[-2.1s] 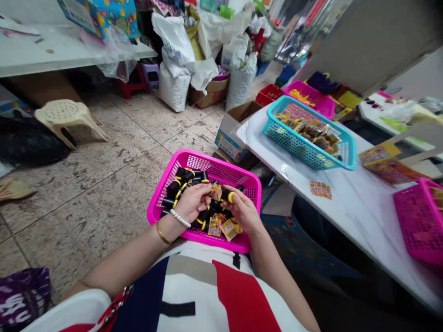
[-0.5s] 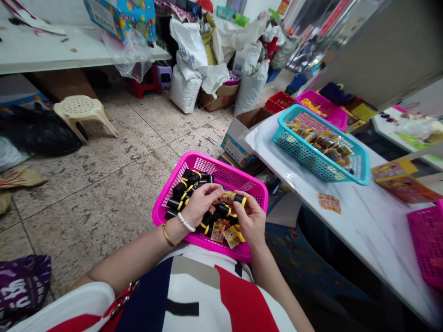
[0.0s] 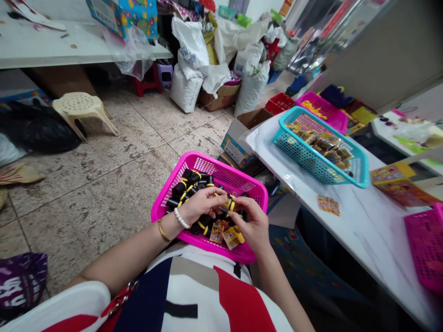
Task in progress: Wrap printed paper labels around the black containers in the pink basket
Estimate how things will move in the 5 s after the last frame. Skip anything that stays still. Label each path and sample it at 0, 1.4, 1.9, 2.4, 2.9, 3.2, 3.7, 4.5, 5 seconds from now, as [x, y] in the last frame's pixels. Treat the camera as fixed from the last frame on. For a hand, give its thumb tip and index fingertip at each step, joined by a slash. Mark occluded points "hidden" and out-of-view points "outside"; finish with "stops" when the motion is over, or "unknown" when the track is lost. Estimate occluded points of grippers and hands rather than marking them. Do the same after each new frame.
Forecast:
black container with yellow lid: [227, 204] [223, 200] [225, 203] [224, 204] [331, 133] stops
printed orange paper label: [224, 202] [221, 198] [222, 201] [222, 205] [329, 134] stops
printed orange paper label: [216, 234] [216, 234] [216, 234] [216, 234] [216, 234] [216, 234] [216, 232] [224, 208] [235, 202]
left hand: [229, 199]/[229, 198] [228, 197]/[225, 200] [229, 199]/[227, 200] [226, 195]/[222, 204] [221, 190]/[220, 193] [221, 191]/[220, 194] [218, 232]/[212, 219] [224, 210]/[216, 217] [231, 204]/[232, 206]
right hand: [232, 212]/[232, 202] [227, 207]/[230, 199] [230, 203]/[229, 194] [222, 216]/[223, 208] [304, 162]/[313, 151] [226, 215]/[225, 207] [248, 208]/[246, 201] [229, 208]/[226, 212] [239, 203]/[233, 210]

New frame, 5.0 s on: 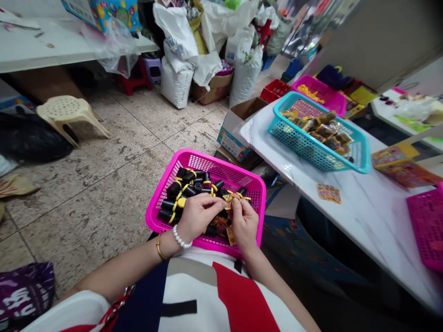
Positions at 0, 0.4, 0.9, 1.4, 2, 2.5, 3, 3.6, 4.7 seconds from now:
printed orange paper label: [230, 199] [222, 194] [218, 190] [209, 184] [215, 191] [217, 195] [221, 191] [218, 197] hidden
black container with yellow lid: hidden hidden hidden [202, 222] [229, 199] [229, 196] [229, 195] [221, 198] hidden
left hand: [226, 202]/[227, 204] [218, 193]/[216, 192] [219, 192]/[213, 190] [209, 184]/[204, 185] [214, 189]/[213, 188] [217, 193]/[214, 193] [216, 188]/[214, 185] [222, 199]/[223, 194] [214, 184]/[214, 188]
right hand: [235, 200]/[229, 207] [220, 196]/[223, 204] [222, 193]/[222, 200] [204, 227]/[199, 217] [227, 206]/[229, 196] [227, 201]/[230, 194] [224, 201]/[231, 192] [223, 206]/[227, 197] unknown

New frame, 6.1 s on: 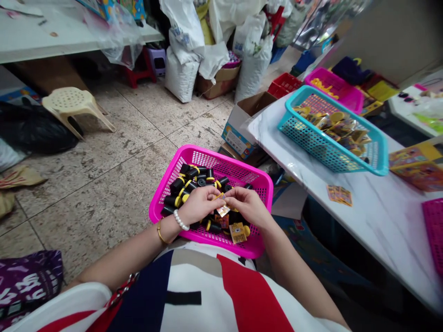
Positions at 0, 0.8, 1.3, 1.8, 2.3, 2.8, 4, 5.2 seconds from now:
printed orange paper label: [222, 207] [226, 199] [230, 198] [234, 197] [230, 197] [216, 184] [223, 191] [224, 189]
black container with yellow lid: hidden hidden hidden hidden hidden [228, 188] [239, 191] [234, 192]
left hand: [227, 201]/[223, 200] [221, 191]/[215, 192] [222, 191]/[220, 194] [226, 193]/[225, 198] [228, 197]/[227, 197] [218, 183]/[215, 185] [221, 187]/[218, 190] [220, 184]/[218, 186]
right hand: [224, 198]/[225, 198] [223, 206]/[222, 207] [232, 191]/[233, 203] [240, 191]/[236, 202] [235, 197]/[232, 203] [229, 182]/[223, 182] [244, 190]/[245, 182] [234, 194]/[238, 188]

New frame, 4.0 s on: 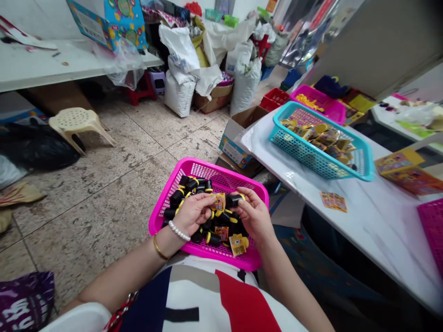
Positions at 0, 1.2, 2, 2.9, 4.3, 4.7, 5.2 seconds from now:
printed orange paper label: [219, 201] [220, 199] [217, 205] [218, 205] [220, 210] [221, 216] [251, 201]
black container with yellow lid: [234, 200] [230, 201] [222, 206] [222, 206] [222, 210] [224, 216] [252, 205]
left hand: [217, 198]/[215, 200] [216, 194]/[215, 196] [221, 203]/[221, 200] [224, 209]/[225, 203] [225, 205]/[222, 209] [225, 204]/[222, 211] [234, 207]/[229, 213]
right hand: [238, 199]/[240, 191] [230, 203]/[234, 198] [227, 213]/[229, 200] [228, 207]/[226, 205] [226, 210]/[227, 206] [230, 213]/[230, 210] [257, 204]/[255, 203]

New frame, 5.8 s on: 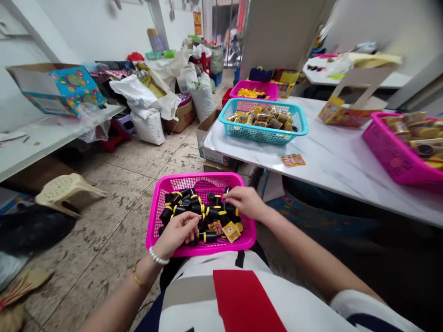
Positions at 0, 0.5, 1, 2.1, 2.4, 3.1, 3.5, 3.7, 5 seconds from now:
printed orange paper label: hidden hidden hidden [213, 214] [217, 211] [211, 204] [210, 205] [209, 205] [201, 201]
left hand: [201, 217]/[201, 219] [214, 216]/[210, 221] unknown
right hand: [229, 194]/[225, 195] [213, 219]/[213, 216] unknown

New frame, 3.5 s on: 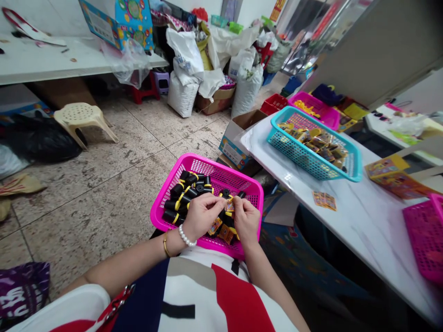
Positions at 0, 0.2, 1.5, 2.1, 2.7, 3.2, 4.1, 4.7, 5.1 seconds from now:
printed orange paper label: [230, 205] [228, 204] [221, 196] [207, 184] [213, 191] [218, 193] [218, 198] [216, 199] [222, 203]
black container with yellow lid: hidden hidden hidden [223, 199] [230, 202] [231, 194] [224, 199] [220, 201] [224, 204]
left hand: [226, 201]/[229, 204] [226, 202]/[229, 204] [222, 195]/[220, 197] [207, 180]/[204, 184] [213, 188]/[212, 189] [218, 189]/[216, 191] [225, 198]/[223, 198] [224, 198]/[222, 196] [223, 194]/[223, 204]
right hand: [236, 197]/[234, 210] [235, 197]/[234, 211] [224, 199]/[224, 203] [220, 194]/[219, 193] [231, 204]/[229, 198] [231, 197]/[232, 190] [225, 207]/[228, 190] [224, 205]/[224, 195] [224, 208]/[224, 197]

